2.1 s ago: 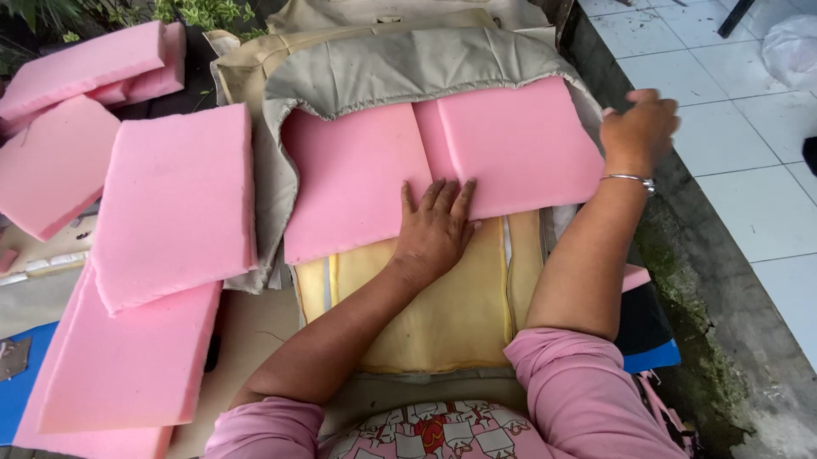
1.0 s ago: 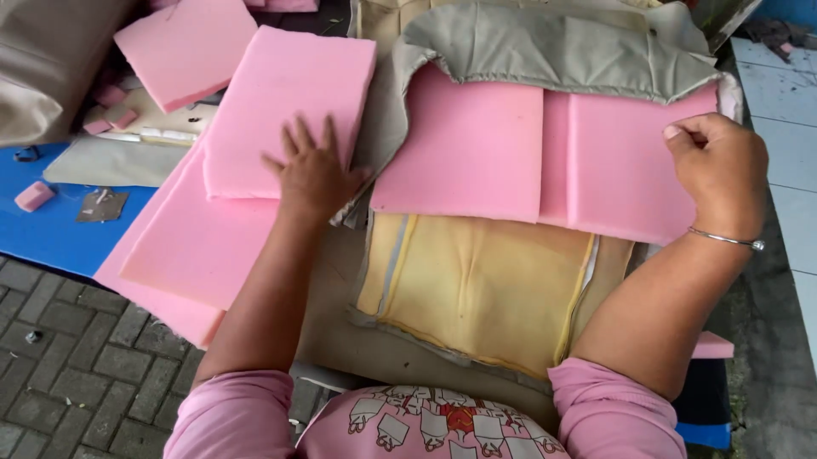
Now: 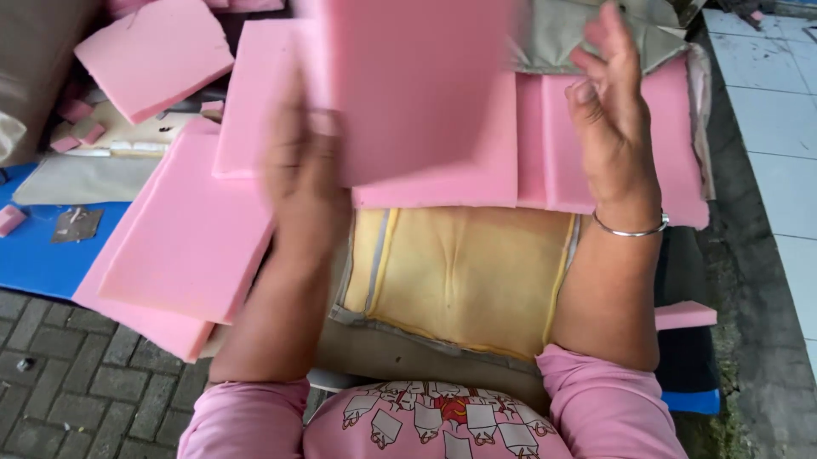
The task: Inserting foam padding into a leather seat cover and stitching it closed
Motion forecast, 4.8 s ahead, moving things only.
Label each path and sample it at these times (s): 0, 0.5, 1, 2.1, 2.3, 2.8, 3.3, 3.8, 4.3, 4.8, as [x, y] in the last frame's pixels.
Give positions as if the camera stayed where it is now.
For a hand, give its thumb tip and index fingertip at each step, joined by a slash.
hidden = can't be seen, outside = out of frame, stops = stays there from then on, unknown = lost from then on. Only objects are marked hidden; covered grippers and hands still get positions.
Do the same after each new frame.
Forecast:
pink foam sheet: [408, 83] [630, 122] [434, 215] [410, 127] stops
pink foam sheet: [259, 99] [259, 99] [259, 99] [259, 99] [259, 99] [259, 87] [249, 27] [581, 44] [539, 147] [557, 115]
grey leather seat cover: [555, 38] [555, 38] [489, 9] [517, 25] [517, 25] [517, 25] [517, 25] [517, 25] [580, 11] outside
left hand: [330, 117]/[297, 65] [391, 140]/[395, 113] [301, 76]/[319, 36] [358, 117]/[379, 112] [326, 87]/[321, 68] [312, 104]/[300, 66] [221, 80]/outside [432, 99]/[414, 43] [450, 29]/outside outside
right hand: [588, 87]/[613, 11] [703, 100]/[735, 27] [493, 162]/[475, 122] [449, 109]/[471, 64] [405, 156]/[408, 120] [407, 159]/[411, 120] [453, 118]/[457, 85] [671, 74]/outside [651, 156]/[628, 110] [639, 132]/[625, 87]

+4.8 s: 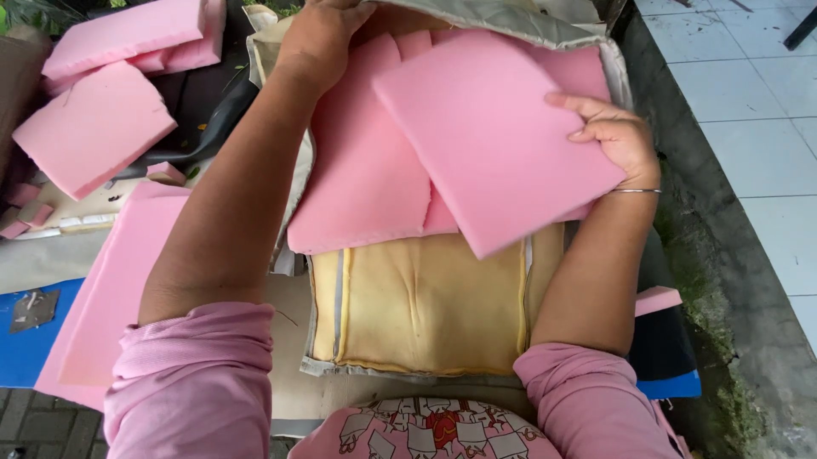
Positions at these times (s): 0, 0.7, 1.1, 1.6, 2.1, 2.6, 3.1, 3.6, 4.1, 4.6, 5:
pink foam sheet: [492, 138] [473, 123] [479, 138] [475, 144] stops
pink foam sheet: [125, 280] [125, 280] [125, 280] [120, 295] [66, 265] [193, 205] [451, 89] [396, 246] [369, 134] [362, 138] [347, 163]
grey leather seat cover: [485, 15] [476, 34] [418, 62] [418, 62] [418, 62] [418, 62] [418, 62] [374, 55] [365, 29] [394, 37] [408, 42]
left hand: [364, 19]/outside [363, 59]/[385, 48] [450, 148]/[441, 107] [252, 220]/[204, 176] [132, 214]/[122, 216] outside [336, 195]/[337, 156] [257, 166]/[248, 114] [236, 142]/[244, 95] [233, 158]/[260, 115] [274, 187]/[298, 175]
right hand: [576, 139]/[556, 98] [539, 122]/[534, 95] [443, 133]/[452, 111] [442, 136]/[452, 104] [442, 139]/[451, 105] [424, 146]/[411, 96] [559, 107]/[572, 22] [451, 190]/[418, 151] [433, 110]/[433, 55] [411, 119]/[410, 77] [363, 148]/[361, 102]

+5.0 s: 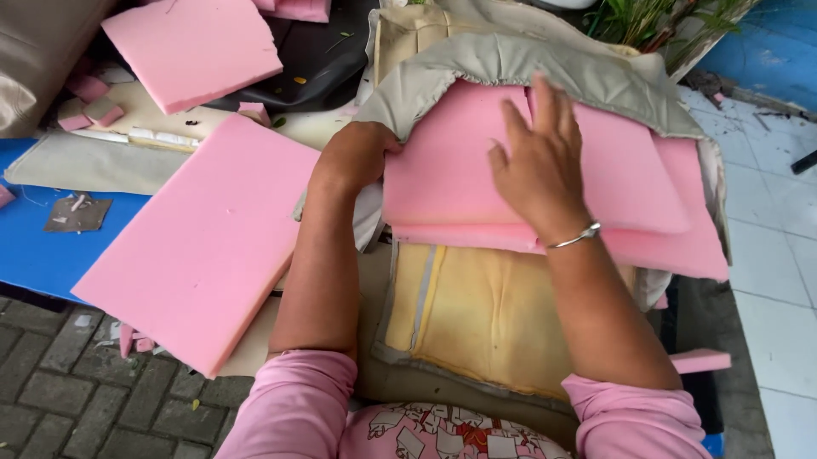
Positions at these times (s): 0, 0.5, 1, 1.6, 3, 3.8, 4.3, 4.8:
pink foam sheet: [204, 240] [204, 240] [204, 240] [216, 242] [469, 124] [749, 136] [642, 234] [669, 167]
grey leather seat cover: [536, 61] [536, 68] [536, 68] [536, 68] [536, 68] [538, 67] [587, 74] [648, 84]
left hand: [375, 156]/[400, 152] [328, 164]/[294, 114] [328, 193]/[316, 153] [339, 187]/[323, 154] [233, 53]/[257, 23] [548, 113]/[546, 119] unknown
right hand: [493, 147]/[504, 104] [516, 172]/[532, 135] [515, 183]/[530, 146] [514, 182]/[529, 146] [745, 186]/[722, 111] [788, 174]/outside [704, 209]/[686, 169] [715, 197]/[730, 167]

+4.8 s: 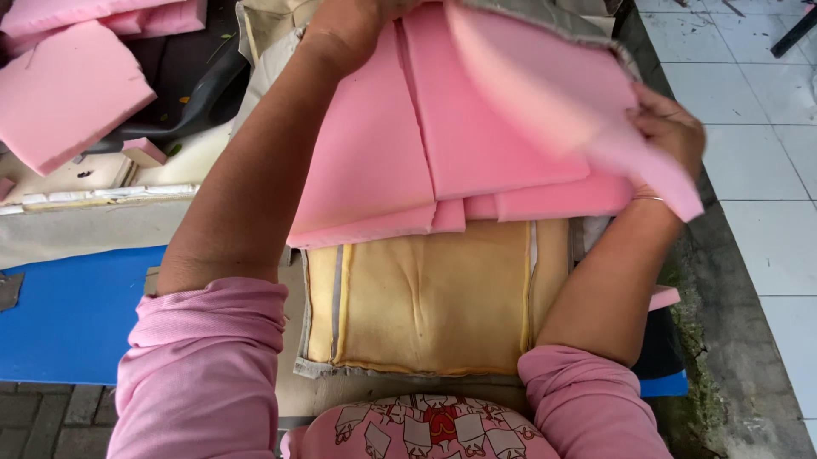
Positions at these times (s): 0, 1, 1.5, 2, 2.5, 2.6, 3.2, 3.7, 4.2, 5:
pink foam sheet: [568, 102] [536, 166] [524, 108] stops
grey leather seat cover: [523, 13] [431, 313] [447, 300] [454, 298] [452, 189] [453, 184] [453, 185] [451, 181] [447, 185] [452, 197]
left hand: outside [496, 249]/[515, 215] [487, 229]/[521, 170] [476, 227]/[507, 185] [388, 75]/[441, 137] [386, 82]/[409, 102] [325, 148]/[271, 97] [262, 186]/[245, 170] [220, 134]/[205, 149] [374, 167]/[350, 104]
right hand: [631, 122]/[642, 84] [655, 119]/[660, 71] [452, 406]/[417, 342] [464, 333]/[467, 317] [437, 139]/[455, 127] [444, 145]/[461, 131] [441, 148]/[436, 126] [442, 144]/[430, 132] [435, 144]/[429, 133] [434, 148]/[430, 128]

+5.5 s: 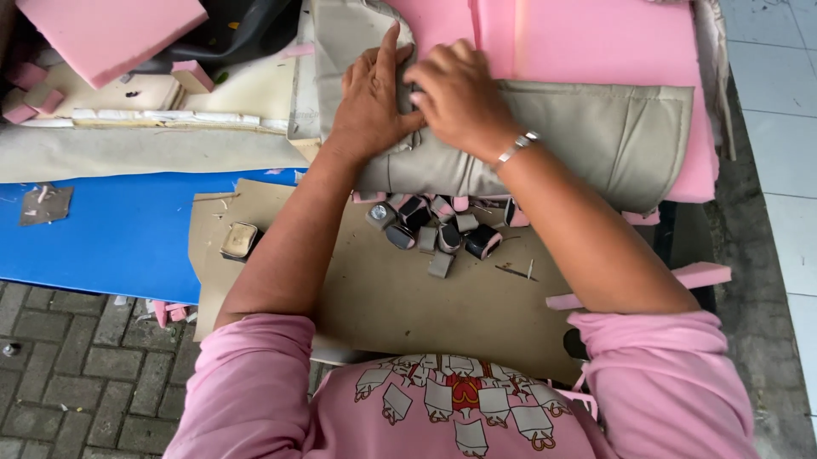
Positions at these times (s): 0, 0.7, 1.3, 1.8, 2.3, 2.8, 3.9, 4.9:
grey leather seat cover: [511, 143] [501, 141] [545, 138] [542, 140] [543, 143] [541, 148] [539, 138] [526, 132]
left hand: [432, 112]/[395, 26] [402, 111]/[403, 55] [503, 136]/[511, 97] [502, 141]/[510, 98] [535, 134]/[540, 49] [537, 135]/[573, 107] [474, 163]/[488, 108] [471, 162]/[483, 107]
right hand: [415, 93]/[414, 84] [442, 97]/[447, 85] [687, 68]/[694, 58] [774, 62]/[778, 62] [620, 96]/[655, 85] [600, 109]/[620, 72] [511, 226]/[505, 227] [495, 191]/[507, 202]

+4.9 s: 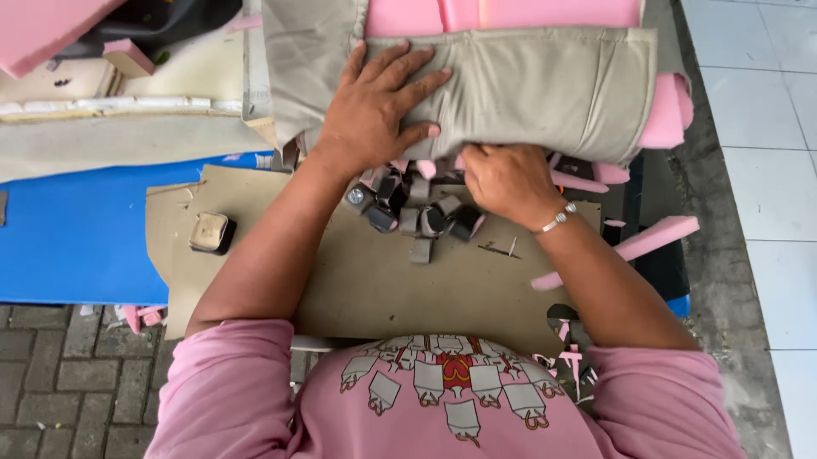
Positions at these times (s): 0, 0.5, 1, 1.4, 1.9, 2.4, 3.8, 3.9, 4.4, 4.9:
grey leather seat cover: [492, 92] [470, 92] stops
sewing needle: hidden hidden [390, 99] [384, 62] [384, 59] [462, 40] [421, 14] [419, 13] [422, 28] outside
thin sewing thread: hidden hidden hidden hidden hidden [500, 66] [440, 32] [437, 33] [444, 27] outside
left hand: [439, 131]/[446, 71] [450, 151]/[459, 101] [387, 106]/[388, 98] [371, 81]/[384, 85] [370, 79]/[383, 83] [477, 80]/[479, 68] [442, 49]/[424, 69] [437, 43]/[419, 67] [427, 35]/[411, 56] outside/[372, 14]
right hand: [466, 160]/[479, 170] [501, 143]/[502, 159] [395, 94]/[402, 85] [450, 186]/[434, 165] [430, 175]/[434, 177] [509, 25]/[508, 29] [425, 63]/[430, 13] [421, 62]/[432, 39] [459, 12]/[468, 23] outside

